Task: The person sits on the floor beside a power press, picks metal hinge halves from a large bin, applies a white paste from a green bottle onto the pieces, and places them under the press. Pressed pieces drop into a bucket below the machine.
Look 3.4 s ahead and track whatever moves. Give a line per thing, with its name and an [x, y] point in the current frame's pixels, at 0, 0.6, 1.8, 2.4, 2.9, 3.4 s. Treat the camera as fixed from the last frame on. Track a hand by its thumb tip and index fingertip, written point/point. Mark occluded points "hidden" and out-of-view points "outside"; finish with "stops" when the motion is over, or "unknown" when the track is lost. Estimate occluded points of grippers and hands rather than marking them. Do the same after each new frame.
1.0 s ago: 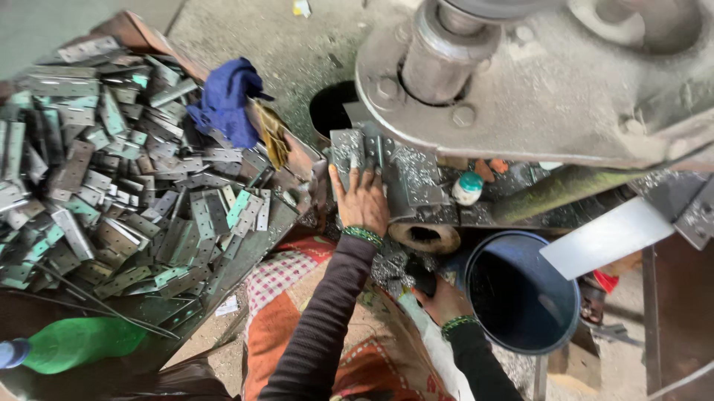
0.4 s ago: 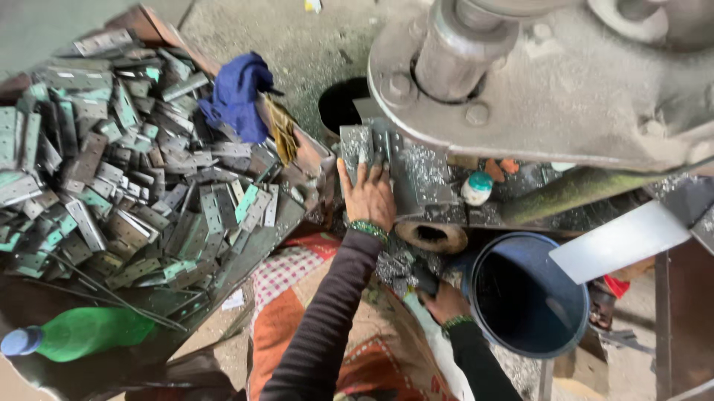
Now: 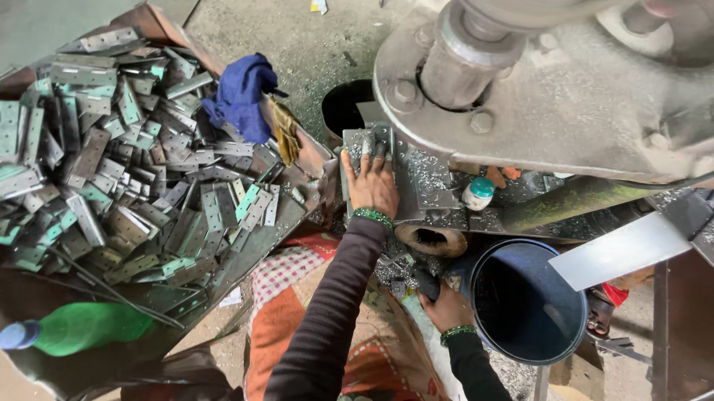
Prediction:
metal lever with black grip: [426, 283] [425, 283] [441, 297] stops
left hand: [386, 179]/[385, 157] [389, 177]/[388, 153] [401, 299]/[403, 268] [378, 311]/[379, 275] [348, 305]/[324, 261] [348, 309]/[328, 266]
right hand: [418, 293]/[434, 282] [412, 289]/[435, 272] [404, 271]/[401, 264] [395, 269]/[385, 263] [342, 267]/[331, 265] [359, 253]/[349, 258]

